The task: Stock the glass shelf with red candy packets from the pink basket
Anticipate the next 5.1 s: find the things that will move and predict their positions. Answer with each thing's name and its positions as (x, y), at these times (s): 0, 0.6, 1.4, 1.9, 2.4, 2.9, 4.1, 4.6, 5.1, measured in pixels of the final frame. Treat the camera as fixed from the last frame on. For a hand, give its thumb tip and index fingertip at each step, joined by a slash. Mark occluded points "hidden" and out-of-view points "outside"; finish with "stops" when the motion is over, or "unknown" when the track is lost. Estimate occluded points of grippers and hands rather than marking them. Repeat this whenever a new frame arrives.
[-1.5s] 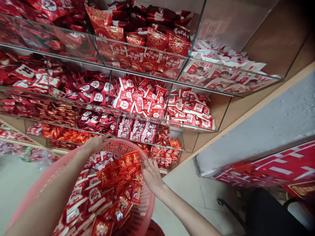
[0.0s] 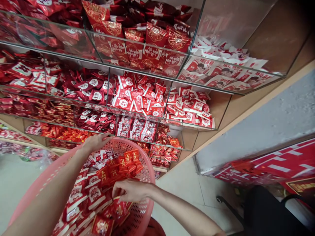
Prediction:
right hand: (119, 202)/(113, 201) (108, 219)/(108, 223) (96, 235)/(99, 230) (105, 230)/(103, 218) (137, 168)/(141, 176) (159, 152)/(157, 155) (165, 161)/(166, 164) (123, 210)/(124, 214) (121, 205)/(126, 211)

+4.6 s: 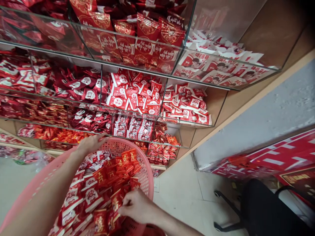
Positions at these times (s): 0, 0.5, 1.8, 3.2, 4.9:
pink plastic basket: (88, 193) (89, 191) (89, 185) (89, 196) hidden

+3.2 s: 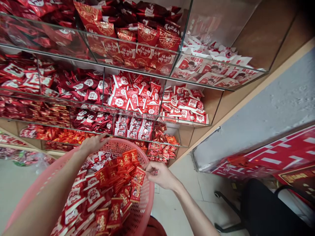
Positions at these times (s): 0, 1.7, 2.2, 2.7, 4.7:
pink plastic basket: (90, 194) hidden (92, 183) hidden (91, 190)
right hand: (148, 174)/(149, 175) (166, 144)/(166, 148) unknown

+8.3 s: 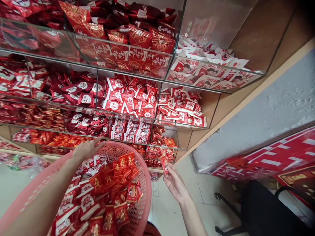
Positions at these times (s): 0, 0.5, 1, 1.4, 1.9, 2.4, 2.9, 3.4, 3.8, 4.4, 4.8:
pink plastic basket: (85, 196) (84, 202) stops
small red candy packet: (164, 165) (148, 179) (132, 192) (132, 192) (132, 195) hidden hidden hidden hidden hidden hidden
right hand: (167, 167)/(168, 164) (146, 187)/(151, 166) outside/(102, 213) (106, 232)/(110, 205) (136, 207)/(133, 186) (141, 200)/(133, 200) (141, 200)/(141, 201) (137, 197)/(137, 200) (138, 179)/(134, 185) (131, 186)/(130, 185) (130, 186)/(128, 184)

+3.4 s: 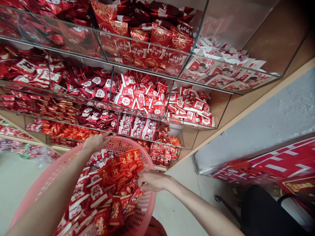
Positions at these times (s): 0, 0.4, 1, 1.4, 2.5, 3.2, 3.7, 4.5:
right hand: (143, 189)/(142, 192) (144, 173)/(139, 178) (137, 179)/(135, 178) (136, 178)/(134, 177) (137, 202)/(134, 180) (135, 201)/(135, 182) (133, 204)/(128, 187) unknown

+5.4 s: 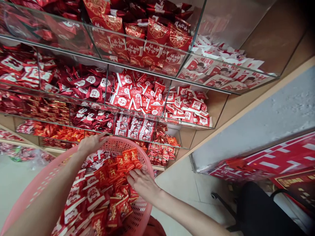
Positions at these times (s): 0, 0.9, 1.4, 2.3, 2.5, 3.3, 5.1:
pink plastic basket: (89, 193) (92, 184) (90, 185) (89, 192) (90, 192) (89, 193) hidden
small red candy packet: hidden hidden hidden (151, 175) (144, 175) (137, 181) (137, 181)
right hand: (134, 182)/(128, 179) (167, 154)/(165, 155) unknown

